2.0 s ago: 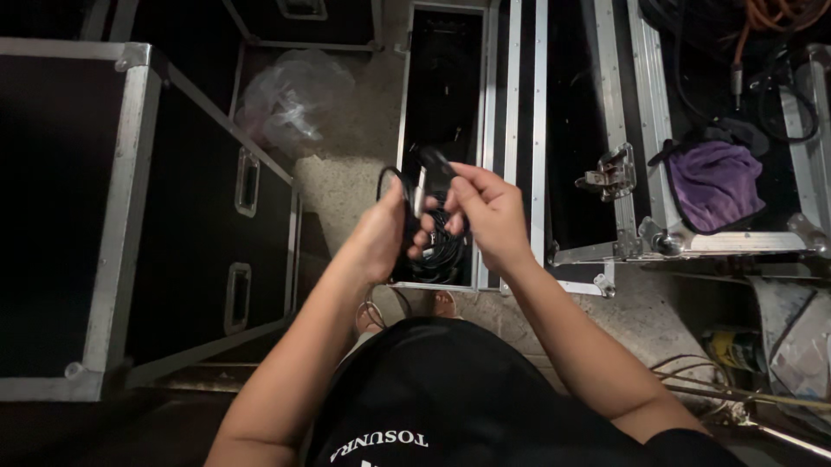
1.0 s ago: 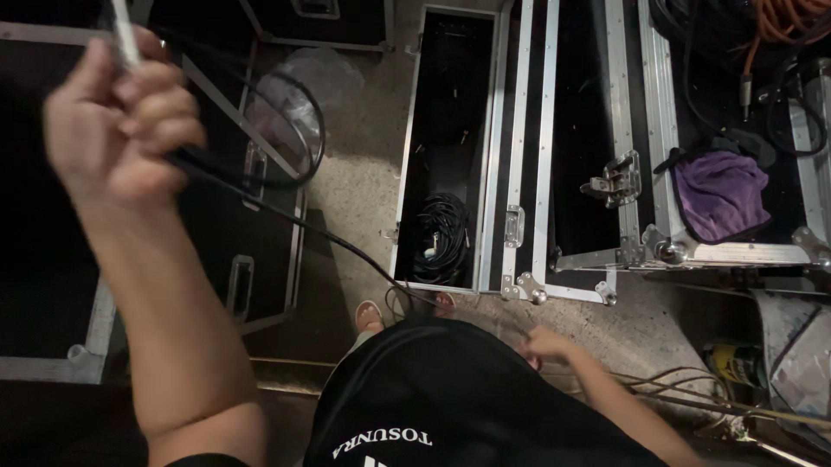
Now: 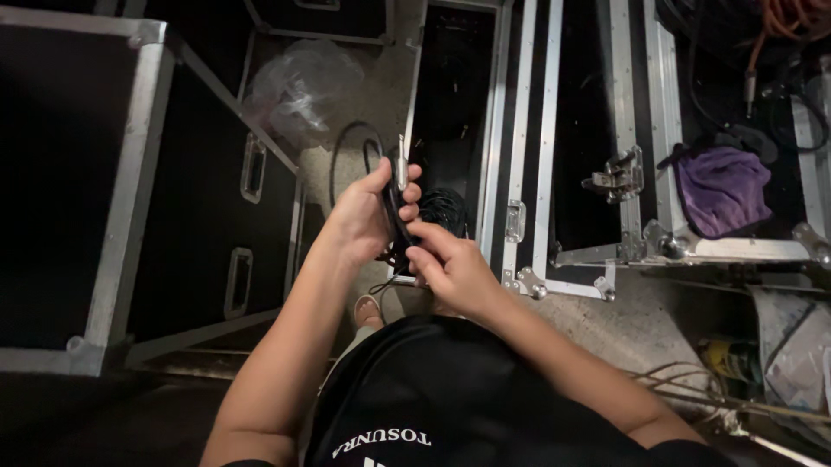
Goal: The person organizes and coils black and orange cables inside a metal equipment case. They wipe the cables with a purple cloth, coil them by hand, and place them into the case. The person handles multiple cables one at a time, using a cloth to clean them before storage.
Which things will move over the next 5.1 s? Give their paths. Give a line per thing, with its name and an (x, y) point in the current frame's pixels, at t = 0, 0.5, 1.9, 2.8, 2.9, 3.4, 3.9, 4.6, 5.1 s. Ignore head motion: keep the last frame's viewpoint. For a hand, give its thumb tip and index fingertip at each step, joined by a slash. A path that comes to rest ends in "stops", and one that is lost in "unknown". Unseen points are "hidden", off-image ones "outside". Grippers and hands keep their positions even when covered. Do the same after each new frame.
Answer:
black audio cable with silver jack plug: (387, 201) (336, 162) (371, 193) (255, 191) (290, 192) (390, 211) (340, 179) (282, 173) (400, 190)
left hand: (383, 156)/(416, 172) (221, 34)/(265, 52) (309, 111)/(343, 118) (200, 136)/(255, 160) (249, 152)/(309, 185) (358, 173)/(412, 207) (245, 95)/(291, 105) (243, 113)/(285, 142) (365, 186)/(415, 211)
right hand: (412, 253)/(406, 228) (463, 321)/(464, 307) (420, 290)/(427, 291) (467, 231)/(467, 248) (461, 186)/(454, 202) (380, 268)/(367, 233) (445, 308)/(446, 307) (480, 259)/(477, 269) (382, 221)/(381, 198)

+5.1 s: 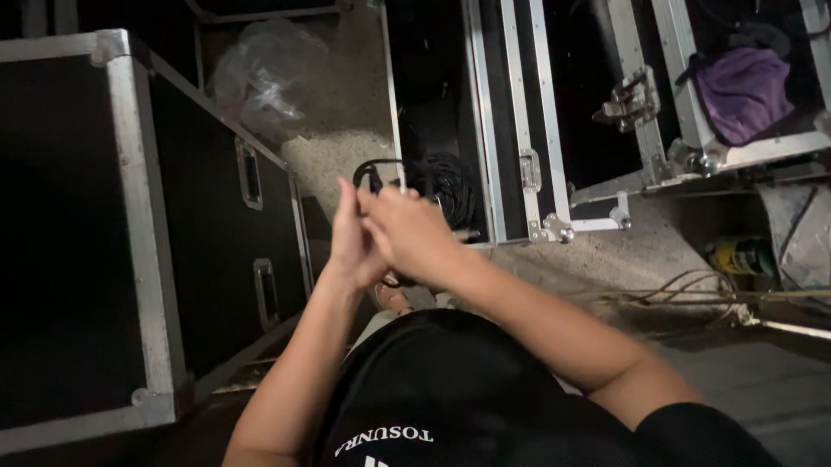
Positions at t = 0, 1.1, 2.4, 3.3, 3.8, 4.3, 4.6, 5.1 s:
black audio cable with silver jack plug: (379, 179) (455, 250) (455, 166) stops
black power cable: (794, 43) (794, 43) (794, 43) (794, 43) (794, 43) (794, 43) outside outside
purple and gray cloth: (743, 93) (743, 93) (743, 93) (743, 93) (805, 39) outside outside outside
left hand: (342, 185)/(400, 198) (453, 246)/(462, 257) (426, 205)/(427, 210) (508, 189)/(491, 160) (596, 153)/(575, 138) (674, 105)/(656, 95) (686, 94)/(665, 82) (713, 55)/(689, 49)
right hand: (369, 218)/(361, 194) (483, 227)/(483, 231) (463, 197)/(466, 201) (533, 156)/(542, 141) (695, 71)/(727, 42) (825, 37)/outside outside outside

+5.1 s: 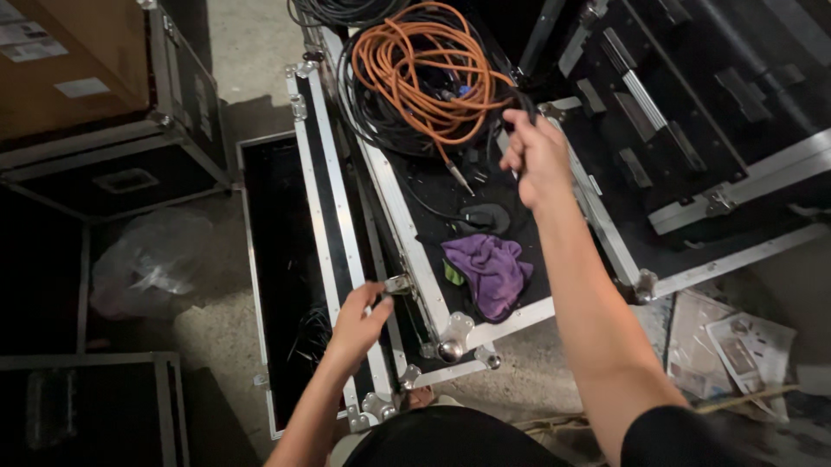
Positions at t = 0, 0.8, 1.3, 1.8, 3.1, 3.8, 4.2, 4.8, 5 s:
black power cable: (509, 130) (479, 224) (545, 147) (536, 148) (565, 190) (576, 185) (554, 205) (403, 305) (395, 305)
orange cable: (428, 73) (428, 73) (428, 73) (428, 73) (428, 73) (428, 73) (428, 73) (439, 106) (444, 103)
left hand: (388, 302)/(381, 287) (446, 227)/(440, 203) (470, 221)/(467, 211) (471, 187)/(456, 157) (429, 253)/(425, 242) (489, 254)/(498, 265) (425, 311)/(436, 322) (320, 321)/(351, 324) (310, 331)/(342, 327)
right hand: (521, 116)/(508, 119) (508, 250)/(497, 241) (597, 177)/(579, 170) (577, 179)/(560, 172) (640, 210)/(624, 203) (671, 208)/(649, 199) (653, 210)/(637, 203) (530, 261)/(516, 253) (515, 270)/(508, 252)

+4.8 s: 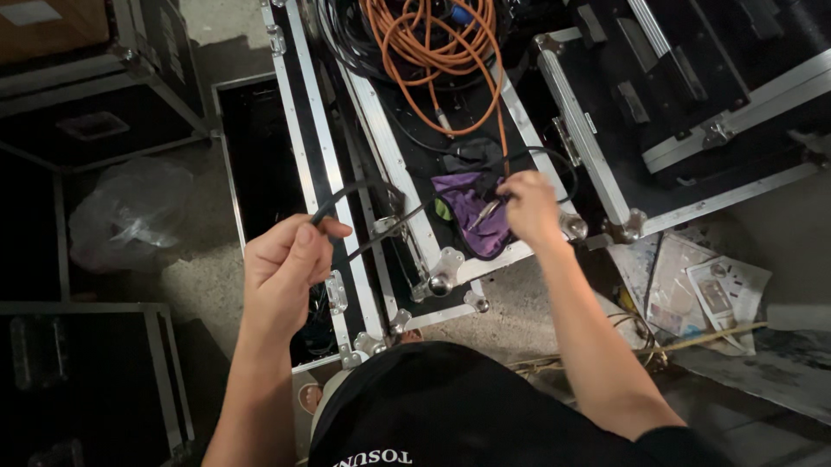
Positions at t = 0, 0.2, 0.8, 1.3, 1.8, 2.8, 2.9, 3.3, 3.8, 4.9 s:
black power cable: (396, 214) (387, 214) (365, 232) (370, 226) (377, 233) (319, 303) (292, 314) (193, 312) (160, 418) (199, 390)
purple and gray cloth: (474, 213) (474, 213) (474, 213) (474, 213) (474, 213) (474, 213) (474, 213) (474, 213) (474, 213) (475, 279)
orange cable: (431, 36) (432, 31) (421, 37) (423, 40) (296, 146) stops
left hand: (310, 227)/(343, 233) (300, 238)/(333, 237) (308, 267)/(338, 269) (314, 274)/(343, 274) (327, 289)/(352, 283) (248, 300)/(262, 302) (269, 319)/(269, 319) (230, 347)/(241, 340) (151, 420)/(184, 417) (199, 376)/(217, 372)
right hand: (522, 194)/(509, 186) (507, 203)/(501, 184) (489, 123)/(486, 124) (451, 179)/(448, 169) (468, 130)/(461, 122) (330, 291)/(322, 277) (274, 323)/(267, 312) (147, 371)/(144, 355) (194, 397)/(176, 386) (381, 288)/(381, 267)

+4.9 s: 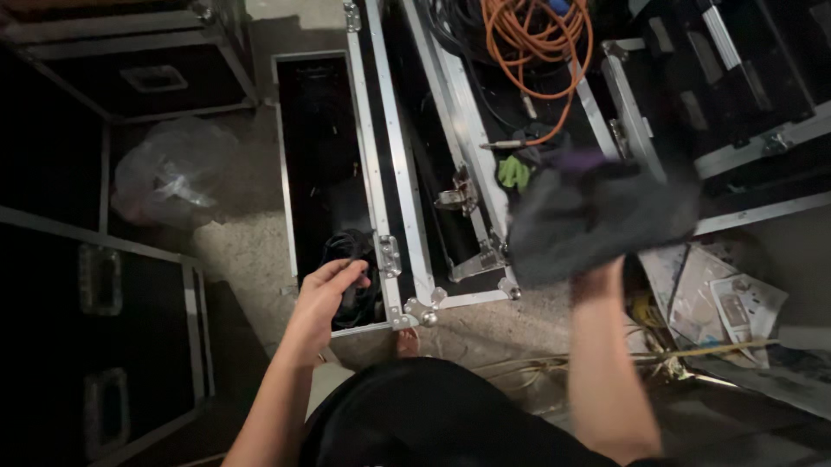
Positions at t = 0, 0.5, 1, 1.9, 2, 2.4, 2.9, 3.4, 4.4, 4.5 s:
black power cable: (353, 275) (302, 251) (279, 332) (240, 274) (237, 276) (275, 239) (273, 240) (273, 246) (269, 228) (259, 197)
purple and gray cloth: (597, 218) (350, 293) (345, 233) (351, 144) (372, 122) (348, 128) (318, 173) (341, 119) (478, 194) (478, 194)
left hand: (359, 261)/(367, 263) (318, 277)/(320, 265) (244, 369)/(252, 348) (142, 378)/(138, 407) (124, 396)/(116, 428) (220, 302)/(240, 321) (283, 247)/(284, 270) (205, 327)/(211, 356) (186, 255)/(212, 279) (150, 244)/(179, 267)
right hand: (567, 188)/(559, 174) (334, 272)/(322, 274) (357, 195)/(340, 198) (367, 103)/(339, 106) (392, 77)/(366, 80) (330, 98)/(336, 106) (310, 163)/(319, 169) (333, 103)/(348, 113) (313, 273)/(310, 229) (327, 249)/(329, 239)

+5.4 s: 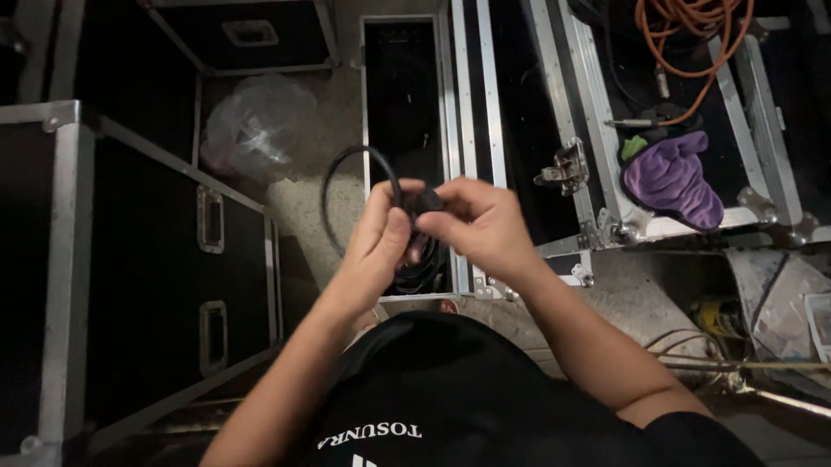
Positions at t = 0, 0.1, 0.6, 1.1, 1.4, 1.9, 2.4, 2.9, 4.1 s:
black power cable: (370, 175) (395, 196) (431, 225) (449, 179) (388, 197) (287, 208) (413, 227) (422, 207) (430, 215)
left hand: (408, 212)/(419, 190) (415, 215)/(414, 176) (427, 225)/(439, 222) (410, 176)/(421, 198) (335, 88)/(366, 121) (128, 69)/(178, 105) (398, 191)/(424, 217) (378, 148)/(396, 169) (392, 239)/(397, 242)
right hand: (425, 221)/(428, 208) (444, 199)/(443, 181) (449, 202)/(446, 196) (505, 142)/(489, 154) (398, 280)/(378, 258) (473, 287)/(475, 294) (455, 157)/(453, 138) (450, 227)/(454, 199) (441, 212)/(441, 207)

